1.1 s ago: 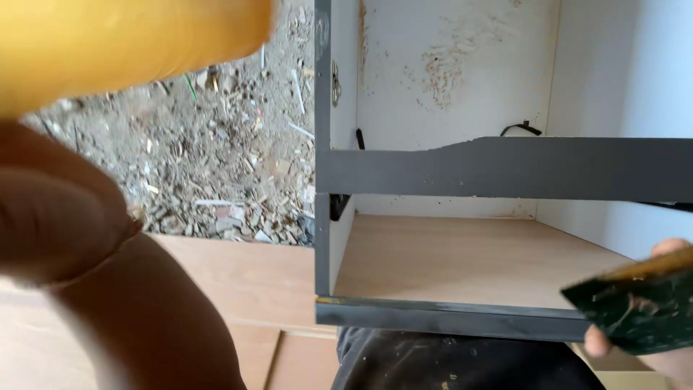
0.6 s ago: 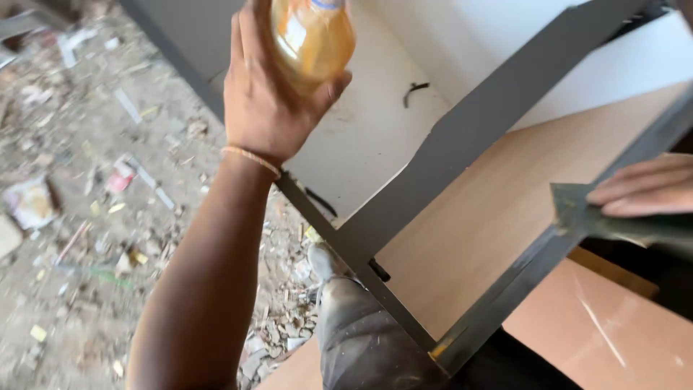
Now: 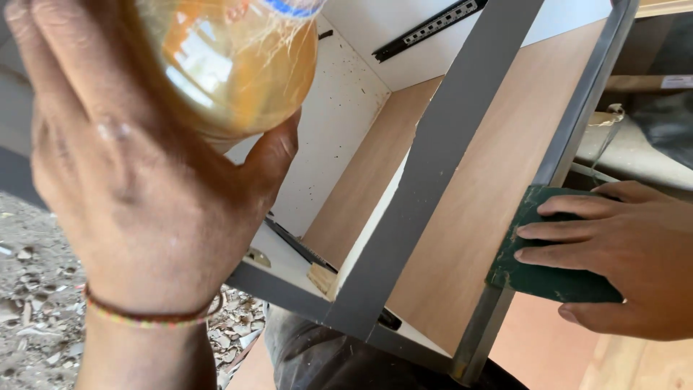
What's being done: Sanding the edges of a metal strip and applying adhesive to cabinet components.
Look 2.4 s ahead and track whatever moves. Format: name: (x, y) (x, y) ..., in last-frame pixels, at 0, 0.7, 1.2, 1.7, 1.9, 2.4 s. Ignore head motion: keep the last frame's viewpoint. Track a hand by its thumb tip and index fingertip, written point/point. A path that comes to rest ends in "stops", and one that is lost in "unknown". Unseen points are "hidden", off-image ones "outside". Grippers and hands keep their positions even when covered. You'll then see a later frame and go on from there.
plastic bottle of amber glue: (230, 60) (241, 54) (253, 76) (258, 84) (253, 86) (241, 74)
dark green spreader card: (552, 247) (545, 226) (540, 226) (546, 247) (523, 268) (530, 271)
left hand: (258, 144)/(100, 36) (239, 164)/(91, 16) unknown
right hand: (564, 302)/(530, 247) (562, 292)/(532, 248) (539, 287)/(514, 246) (545, 312)/(519, 271) (538, 325)/(513, 282) (523, 336)/(502, 294)

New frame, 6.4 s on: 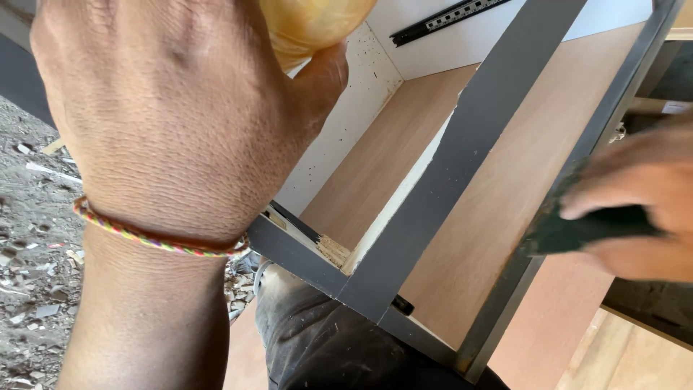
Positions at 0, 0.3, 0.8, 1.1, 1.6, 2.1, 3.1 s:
plastic bottle of amber glue: (312, 22) (334, 21) (350, 21) (334, 22) (331, 18) (301, 21) (361, 25)
dark green spreader card: (579, 220) (489, 238) (491, 248) (514, 243) (624, 213) (599, 214) (614, 214)
left hand: (200, 350)/(168, 359) (197, 294)/(164, 294) (207, 221)/(172, 208) (223, 186)/(193, 166) (211, 149)/(179, 126) (267, 105)/(247, 78) (250, 117)/(226, 96)
right hand: (593, 237)/(585, 218) (503, 242)/(562, 222) (502, 256)/(557, 238) (521, 258)/(577, 234) (656, 288)/(596, 235) (609, 269)/(569, 210) (633, 266)/(600, 217)

